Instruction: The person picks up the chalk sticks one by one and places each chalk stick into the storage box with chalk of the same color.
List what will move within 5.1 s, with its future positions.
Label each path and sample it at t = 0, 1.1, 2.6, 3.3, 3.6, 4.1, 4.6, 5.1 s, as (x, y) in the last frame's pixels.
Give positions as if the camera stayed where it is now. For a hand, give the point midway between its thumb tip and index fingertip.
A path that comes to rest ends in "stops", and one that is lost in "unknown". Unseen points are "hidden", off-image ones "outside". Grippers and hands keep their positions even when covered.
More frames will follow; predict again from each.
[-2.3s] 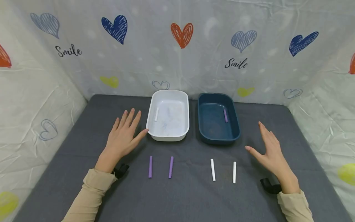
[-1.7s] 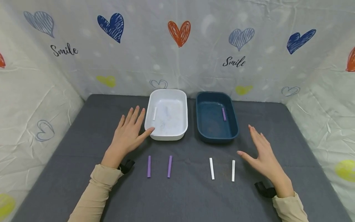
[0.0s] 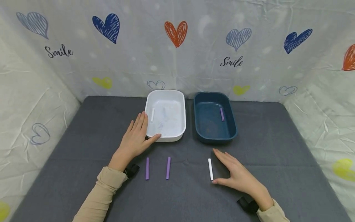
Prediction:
white chalk stick: (211, 170) (210, 168) (202, 160) (195, 149) (191, 145) (185, 137) (181, 129) (176, 126)
right hand: (201, 163) (198, 166) (190, 157) (183, 148) (179, 143) (173, 135) (169, 128) (165, 124)

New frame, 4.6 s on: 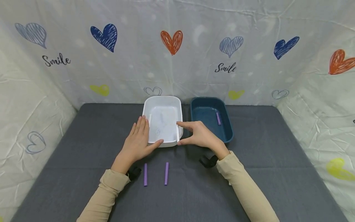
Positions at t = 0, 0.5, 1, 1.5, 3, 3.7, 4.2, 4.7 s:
white chalk stick: (178, 133) (174, 131) (169, 125) (168, 120) (163, 108) (161, 116) (162, 120) (163, 121)
right hand: (167, 132) (163, 129) (159, 124) (158, 119) (153, 108) (150, 116) (153, 125) (154, 125)

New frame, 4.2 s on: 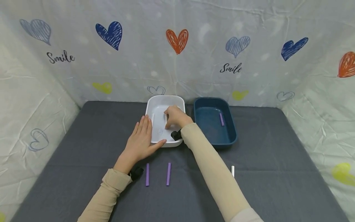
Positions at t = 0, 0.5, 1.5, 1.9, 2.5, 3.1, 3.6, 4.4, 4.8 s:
right hand: (156, 124) (157, 124) (151, 112) (151, 110) (165, 116) (188, 126) (205, 134) (223, 147) (223, 158)

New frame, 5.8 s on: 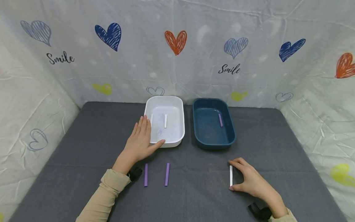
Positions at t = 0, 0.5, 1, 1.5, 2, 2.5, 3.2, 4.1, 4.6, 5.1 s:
white chalk stick: (231, 176) (231, 176) (228, 175) (223, 174) (216, 172) (211, 168) (201, 162) (191, 151) (185, 145) (182, 135)
right hand: (216, 171) (215, 171) (213, 170) (207, 170) (202, 168) (198, 164) (189, 158) (179, 148) (173, 143) (169, 134)

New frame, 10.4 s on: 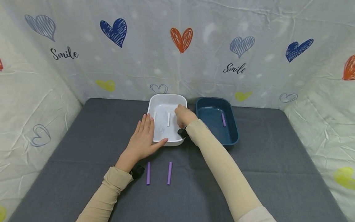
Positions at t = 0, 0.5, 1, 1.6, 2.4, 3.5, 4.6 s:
right hand: (170, 120) (169, 121) (167, 117) (169, 116) (172, 117) (204, 120) (218, 133)

